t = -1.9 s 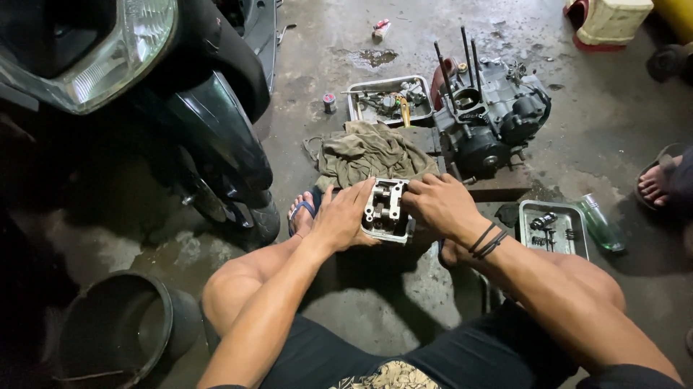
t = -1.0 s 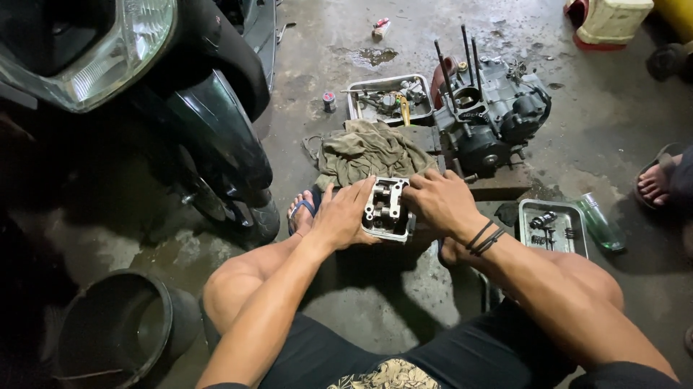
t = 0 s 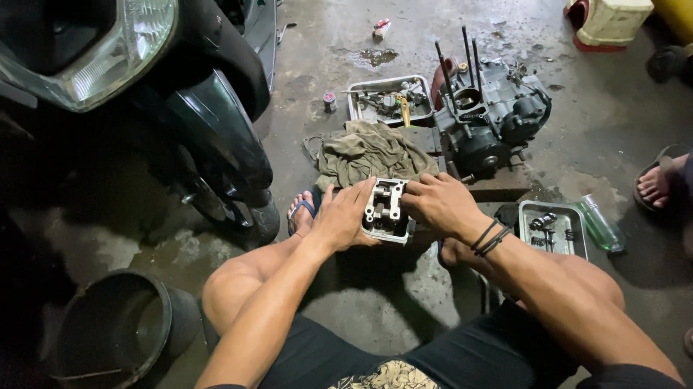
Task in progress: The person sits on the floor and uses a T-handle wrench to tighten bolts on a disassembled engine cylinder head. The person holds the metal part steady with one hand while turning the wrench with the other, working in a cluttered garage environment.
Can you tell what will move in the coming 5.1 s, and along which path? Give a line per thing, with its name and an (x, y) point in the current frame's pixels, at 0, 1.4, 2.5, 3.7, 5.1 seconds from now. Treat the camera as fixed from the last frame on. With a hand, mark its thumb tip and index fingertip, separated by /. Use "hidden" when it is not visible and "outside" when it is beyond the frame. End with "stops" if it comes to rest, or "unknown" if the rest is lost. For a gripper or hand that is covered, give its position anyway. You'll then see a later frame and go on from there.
left hand: (375, 244)/(372, 178) (375, 244)/(371, 178) (371, 238)/(371, 175) (366, 241)/(372, 174) (375, 205)/(356, 205)
right hand: (408, 206)/(411, 203) (407, 207)/(409, 203) (416, 206)/(414, 201) (421, 204)/(415, 198) (467, 203)/(463, 196)

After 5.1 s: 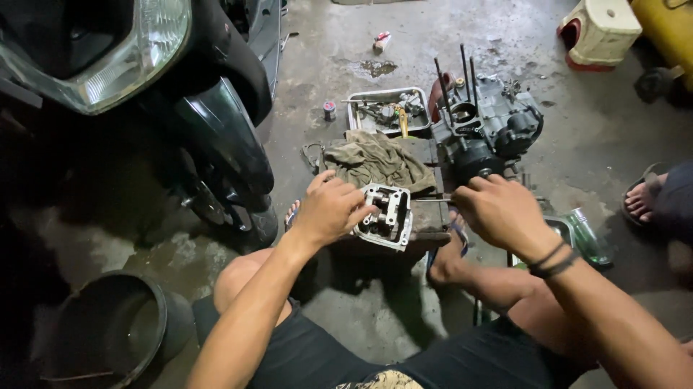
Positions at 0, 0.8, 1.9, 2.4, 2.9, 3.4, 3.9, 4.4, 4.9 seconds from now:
silver engine cylinder head: (384, 216) (397, 222) (386, 210) (388, 208) (382, 207) (385, 213) stops
metal T-handle wrench: (460, 200) (435, 210) hidden (448, 214) (451, 216) (451, 207) stops
left hand: (375, 208)/(356, 207) (406, 205)/(402, 201) (395, 236)/(362, 183) (395, 234)/(375, 185) (386, 230)/(369, 185) (389, 237)/(373, 191) stops
right hand: (465, 209)/(461, 201) (430, 212)/(425, 210) (430, 219)/(419, 218) (423, 223)/(417, 221) (427, 231)/(412, 215) (418, 213)/(410, 206) (430, 222)/(413, 202) (427, 221)/(414, 207) (428, 223)/(416, 209)

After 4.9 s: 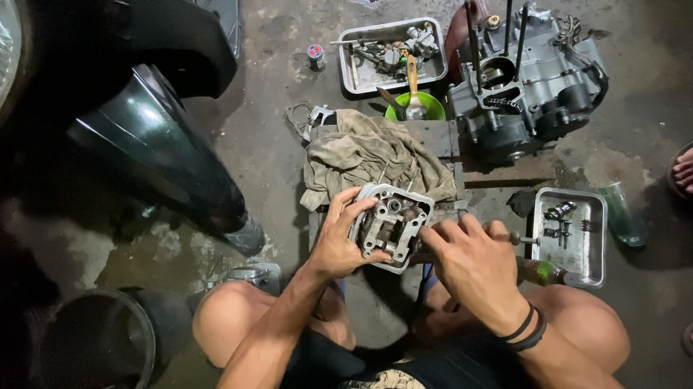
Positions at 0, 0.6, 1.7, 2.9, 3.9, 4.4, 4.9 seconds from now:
right hand: (443, 246)/(429, 227) (446, 242)/(432, 223) (439, 247)/(429, 228) (424, 240)/(416, 235) (432, 246)/(417, 235) (430, 242)/(421, 235) (435, 243)/(414, 231)

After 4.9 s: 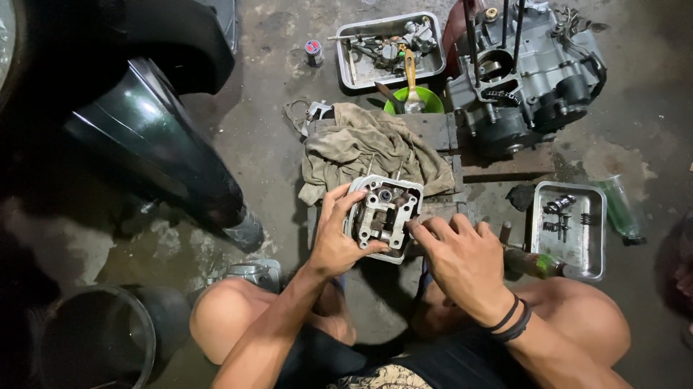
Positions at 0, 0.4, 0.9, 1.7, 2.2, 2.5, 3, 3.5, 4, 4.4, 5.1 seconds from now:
right hand: (433, 238)/(413, 226) (436, 246)/(418, 230) (435, 245)/(421, 224) (436, 233)/(422, 225) (434, 242)/(422, 230) (435, 236)/(423, 224) (436, 236)/(423, 224) (429, 236)/(418, 227) (429, 237)/(423, 229) (424, 238)/(420, 234) (436, 242)/(427, 223)

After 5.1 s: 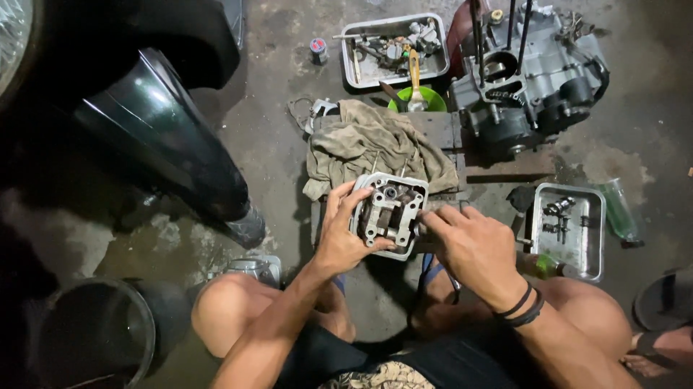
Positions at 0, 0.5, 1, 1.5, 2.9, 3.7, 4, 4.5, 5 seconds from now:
metal T-handle wrench: (476, 231) (470, 229) (473, 218) (452, 236) (431, 303) (418, 287) (412, 282) stops
left hand: (395, 245)/(370, 189) (395, 244)/(367, 187) (390, 235)/(354, 172) (416, 217)/(416, 206) (376, 163)/(370, 145) (390, 158)/(386, 141) (377, 154)/(373, 139) (387, 158)/(385, 147) (389, 160)/(388, 149)
right hand: (439, 241)/(430, 223) (434, 238)/(424, 227) (468, 218)/(461, 214) (448, 227)/(427, 232) (414, 297)/(404, 287) (400, 276)/(397, 267) (392, 269)/(391, 259) stops

